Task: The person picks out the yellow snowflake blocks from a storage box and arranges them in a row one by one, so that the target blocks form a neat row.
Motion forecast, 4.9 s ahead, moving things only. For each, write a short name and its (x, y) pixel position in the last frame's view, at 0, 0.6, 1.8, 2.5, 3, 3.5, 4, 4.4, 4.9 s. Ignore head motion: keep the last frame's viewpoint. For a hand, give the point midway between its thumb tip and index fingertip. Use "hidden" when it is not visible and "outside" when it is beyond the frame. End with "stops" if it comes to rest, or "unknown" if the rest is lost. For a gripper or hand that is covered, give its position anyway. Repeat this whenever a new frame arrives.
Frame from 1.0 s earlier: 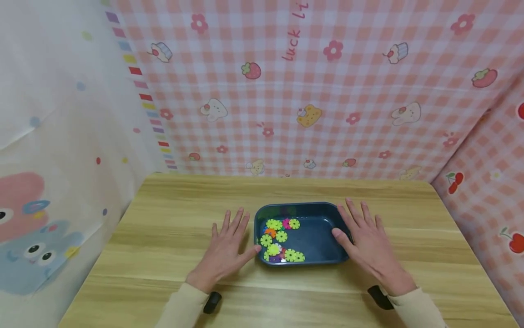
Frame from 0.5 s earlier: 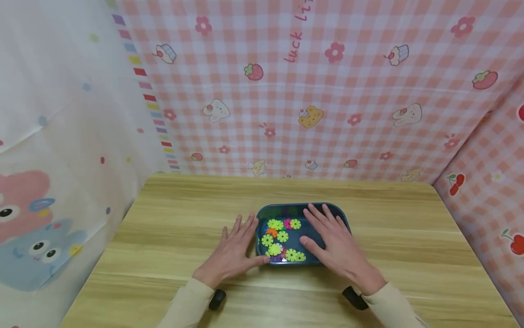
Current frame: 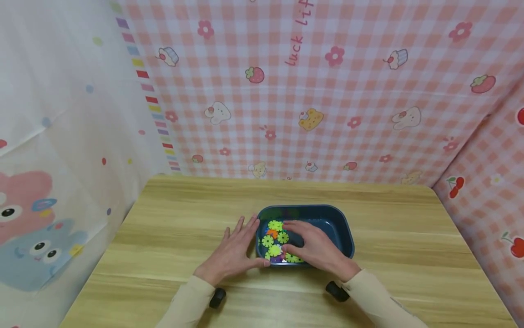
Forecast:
yellow snowflake block: (275, 251) (275, 251) (276, 248) (287, 244) (295, 256) (307, 274) (310, 289) (306, 293) (301, 295)
right hand: (279, 233) (271, 244) (270, 246) (282, 243) (292, 253) (301, 272) (304, 285) (300, 290) (294, 291)

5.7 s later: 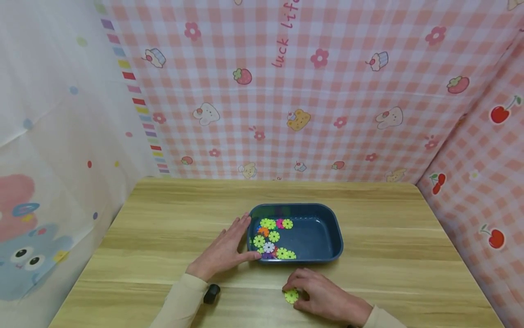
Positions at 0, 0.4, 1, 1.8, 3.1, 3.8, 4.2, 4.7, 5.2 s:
yellow snowflake block: (282, 253) (282, 253) (282, 253) (282, 253) (282, 247) (289, 241) (297, 245) (305, 255) (309, 267)
right hand: (284, 292) (287, 280) (287, 242) (277, 246) (277, 244) (284, 239) (292, 243) (299, 253) (304, 265)

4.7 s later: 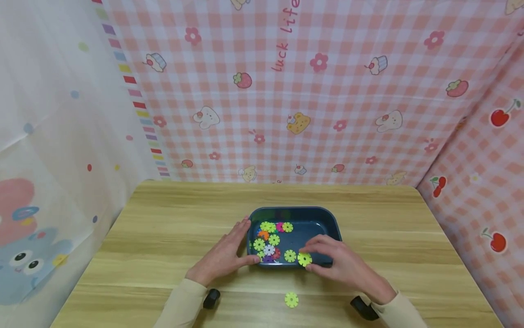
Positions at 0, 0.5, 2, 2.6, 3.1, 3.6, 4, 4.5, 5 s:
yellow snowflake block: (305, 259) (309, 271) (311, 296) (308, 297) stops
right hand: (299, 256) (304, 268) (305, 291) (301, 292) (300, 294) (301, 291) (303, 267) (288, 231) (272, 220)

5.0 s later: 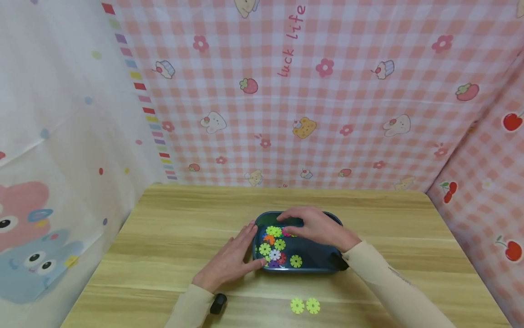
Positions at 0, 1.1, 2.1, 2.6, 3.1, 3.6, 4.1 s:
right hand: (278, 224) (267, 229) (267, 231) (265, 235) (266, 237) (266, 236) (270, 228)

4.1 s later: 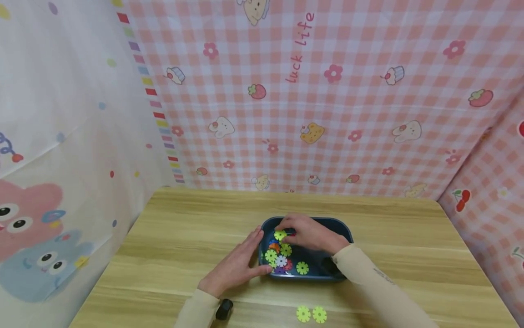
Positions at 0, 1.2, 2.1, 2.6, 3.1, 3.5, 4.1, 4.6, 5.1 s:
yellow snowflake block: (280, 234) (306, 243) (329, 262) (340, 281) (341, 302) (340, 310) (339, 313) stops
right hand: (277, 233) (300, 240) (322, 260) (333, 276) (332, 295) (331, 303) stops

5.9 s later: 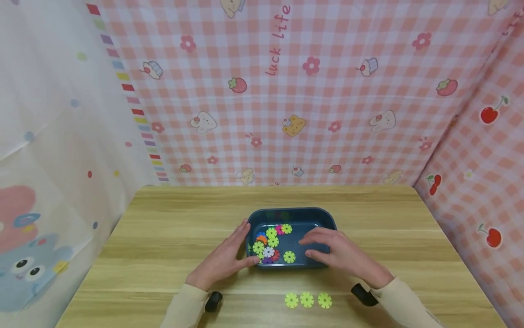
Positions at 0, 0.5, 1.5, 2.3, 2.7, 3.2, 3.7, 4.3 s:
right hand: (299, 246) (290, 229) (280, 224) (281, 230) (278, 233) (277, 234) (281, 226) (289, 224)

